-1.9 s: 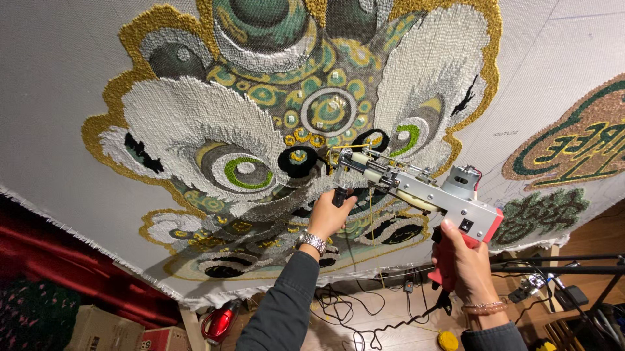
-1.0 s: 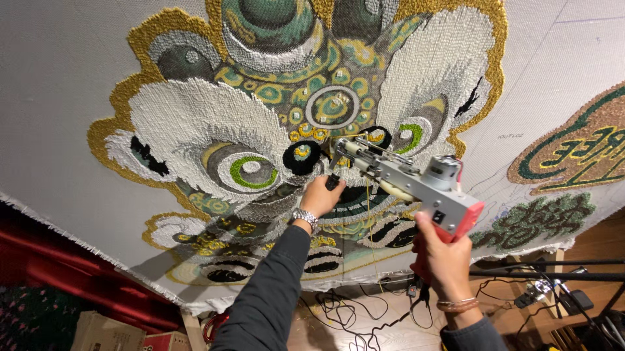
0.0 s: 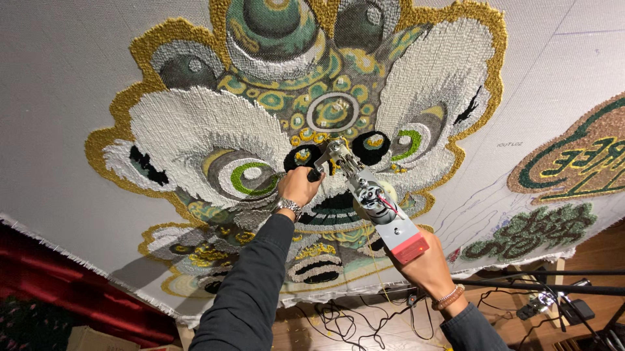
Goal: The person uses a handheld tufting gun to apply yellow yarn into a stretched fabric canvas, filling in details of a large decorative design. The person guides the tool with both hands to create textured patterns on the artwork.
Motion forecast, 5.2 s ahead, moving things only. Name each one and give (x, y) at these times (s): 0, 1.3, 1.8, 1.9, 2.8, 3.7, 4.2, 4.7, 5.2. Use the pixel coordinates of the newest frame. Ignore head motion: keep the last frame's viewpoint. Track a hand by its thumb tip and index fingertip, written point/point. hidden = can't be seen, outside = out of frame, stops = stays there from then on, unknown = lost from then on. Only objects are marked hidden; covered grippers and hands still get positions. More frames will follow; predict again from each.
red and silver tufting gun: (381, 212) (391, 204) (392, 201) (393, 201) (450, 205) (446, 209) (440, 203) (433, 197) (400, 190)
yellow yarn strand: (373, 234) (357, 202) (363, 200) (362, 202) (383, 218) (374, 224) (370, 223) (365, 218) (361, 207)
left hand: (327, 172)/(315, 177) (321, 170)/(311, 176) (320, 171)/(312, 170) (319, 172)/(312, 172) (388, 192)/(389, 187) (379, 207)/(379, 209) (372, 205)/(374, 206) (372, 192)/(364, 194) (344, 183)/(335, 184)
right hand: (392, 246)/(399, 241) (380, 240)/(373, 235) (378, 239)/(371, 234) (379, 238)/(372, 234) (462, 255)/(436, 242) (453, 254)/(430, 244) (447, 246)/(424, 238) (436, 238)/(415, 230) (409, 226)/(409, 210)

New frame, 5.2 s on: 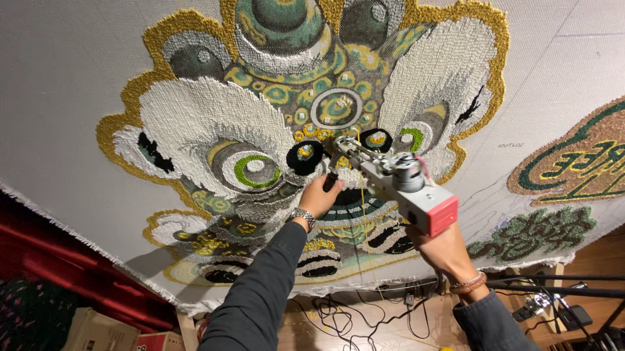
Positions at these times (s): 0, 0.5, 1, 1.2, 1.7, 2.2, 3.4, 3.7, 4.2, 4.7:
red and silver tufting gun: (402, 187) (397, 188) (396, 187) (396, 186) (400, 188) (399, 190) (450, 216) (457, 219) (460, 221) (452, 220)
yellow yarn strand: (362, 203) (357, 200) (363, 197) (366, 196) (373, 205) (344, 198) (385, 216) (384, 221) (386, 225) (382, 223)
left hand: (346, 179)/(338, 180) (336, 173)/(324, 176) (337, 170)/(322, 166) (334, 171)/(325, 174) (331, 171)/(318, 178) (331, 170)/(318, 175) (358, 166)/(352, 166) (342, 147)/(331, 144) (347, 154)/(344, 156) (339, 144)/(337, 145)
right hand: (410, 224)/(410, 207) (404, 227)/(406, 203) (404, 226)/(406, 207) (404, 225)/(405, 206) (397, 230)/(401, 233) (397, 232)/(396, 233) (455, 263)/(432, 246) (459, 270)/(437, 252) (461, 272)/(438, 253) (453, 270)/(432, 252)

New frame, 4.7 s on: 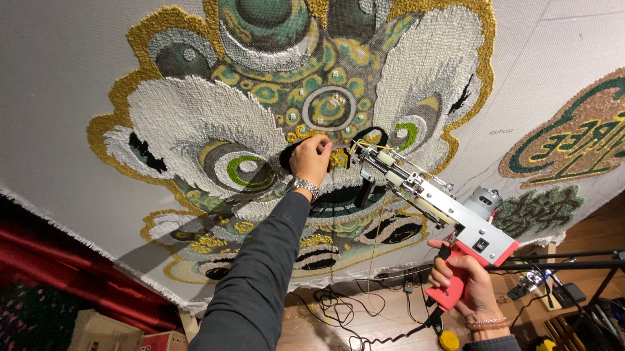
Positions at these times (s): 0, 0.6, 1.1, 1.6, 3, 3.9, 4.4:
red and silver tufting gun: (449, 210) (439, 212) (445, 217) (448, 213) (421, 191) (408, 190) (400, 191)
yellow yarn strand: (379, 216) (368, 216) (360, 234) (363, 233) (349, 218) (359, 209) (353, 210)
left hand: (332, 139)/(330, 140) (331, 158)/(323, 150) (382, 203)/(383, 193) (372, 212)/(374, 212) (357, 182)/(357, 179) (351, 178)/(340, 185) (339, 172)/(333, 182)
right hand: (453, 260)/(430, 243) (442, 258)/(421, 245) (465, 264)/(436, 254) (456, 260)/(431, 247) (419, 233)/(400, 222) (408, 230)/(396, 220) (400, 227)/(398, 224)

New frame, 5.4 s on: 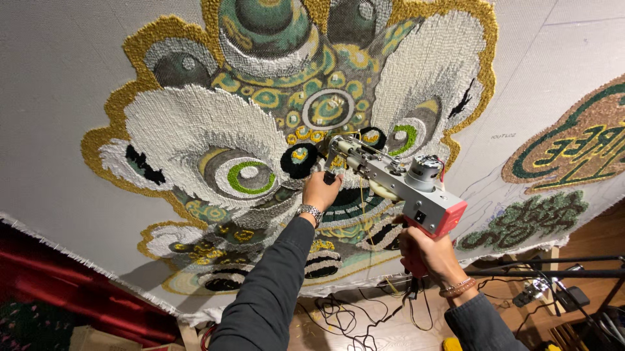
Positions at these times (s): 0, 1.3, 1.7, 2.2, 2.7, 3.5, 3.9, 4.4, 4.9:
red and silver tufting gun: (406, 191) (450, 201) (442, 202) (435, 194) (418, 189) (405, 192) (410, 193) (444, 192) (443, 196)
yellow yarn strand: (362, 210) (378, 218) (374, 222) (368, 219) (369, 211) (380, 214) (374, 208) (379, 212) (372, 224)
left hand: (345, 171)/(338, 181) (389, 192)/(383, 195) (380, 191)/(381, 195) (375, 190)/(377, 194) (356, 182)/(347, 188) (336, 179)/(329, 185) (340, 179)/(333, 185) (392, 178)/(389, 188) (374, 191)/(381, 192)
right hand: (408, 227)/(403, 227) (458, 249)/(433, 233) (450, 246)/(426, 233) (441, 238)/(419, 227) (419, 227)/(403, 219) (403, 228)/(399, 231) (408, 234)/(398, 227) (453, 237)/(428, 224) (452, 239)/(429, 227)

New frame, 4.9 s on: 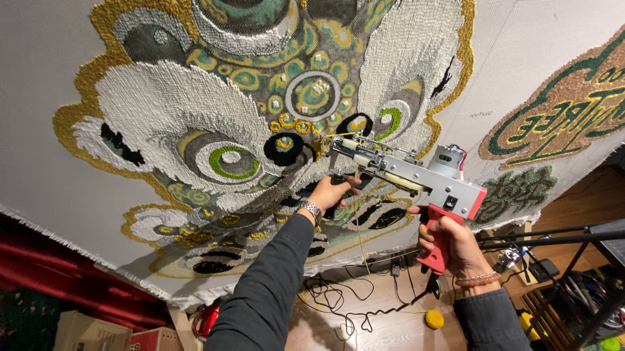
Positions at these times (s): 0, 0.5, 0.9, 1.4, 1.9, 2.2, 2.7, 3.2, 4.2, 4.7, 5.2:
red and silver tufting gun: (426, 180) (427, 182) (421, 177) (406, 176) (386, 177) (386, 178) (391, 180) (430, 173) (397, 193) (346, 230) (328, 243)
yellow yarn strand: (356, 210) (354, 214) (352, 209) (361, 199) (353, 197) (362, 199) (363, 201) (378, 200) (403, 236) (509, 205) (436, 163)
left hand: (358, 177)/(366, 179) (352, 182)/(359, 186) (352, 178)/(356, 179) (351, 166)/(346, 172) (323, 161)/(312, 166) (322, 160)/(311, 167) (325, 161)/(317, 170) (378, 164)/(377, 170) (335, 187)/(334, 189) (305, 212)/(310, 217) (290, 220)/(288, 214)
right hand: (434, 223)/(412, 211) (436, 224)/(415, 212) (426, 219)/(405, 206) (409, 216)/(396, 204) (383, 217)/(377, 215) (384, 215)/(377, 215) (390, 215)/(380, 210) (441, 217)/(417, 206) (455, 271)/(468, 269) (520, 127)/(509, 131) (423, 100)/(422, 114)

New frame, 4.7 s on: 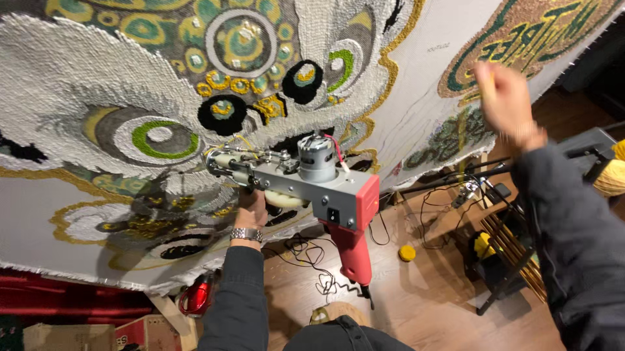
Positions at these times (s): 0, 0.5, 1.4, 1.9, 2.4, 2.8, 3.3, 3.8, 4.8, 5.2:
red and silver tufting gun: (309, 187) (292, 203) (348, 162) (361, 157) (378, 145) (382, 137) (377, 133) (376, 134) (332, 126) (332, 126)
yellow yarn strand: (463, 137) (388, 101) (290, 204) (300, 202) (304, 183) (308, 167) (308, 164) (308, 162) (283, 159) (293, 156)
left hand: (263, 175)/(269, 180) (247, 187)/(245, 181) (286, 179)/(288, 175) (301, 183)/(299, 193) (308, 157)/(298, 173) (309, 140)/(293, 158) (307, 139)/(290, 156) (304, 137)/(287, 153) (250, 115)/(244, 117) (248, 115)/(242, 117)
right hand: (471, 48)/(460, 55) (365, 26)/(367, 44) (371, 179)/(359, 185) (381, 176)/(373, 182) (388, 170)/(379, 175) (388, 162)/(381, 166) (381, 160)/(376, 164) (379, 160)/(373, 166) (322, 162)/(314, 163) (321, 158)/(315, 162)

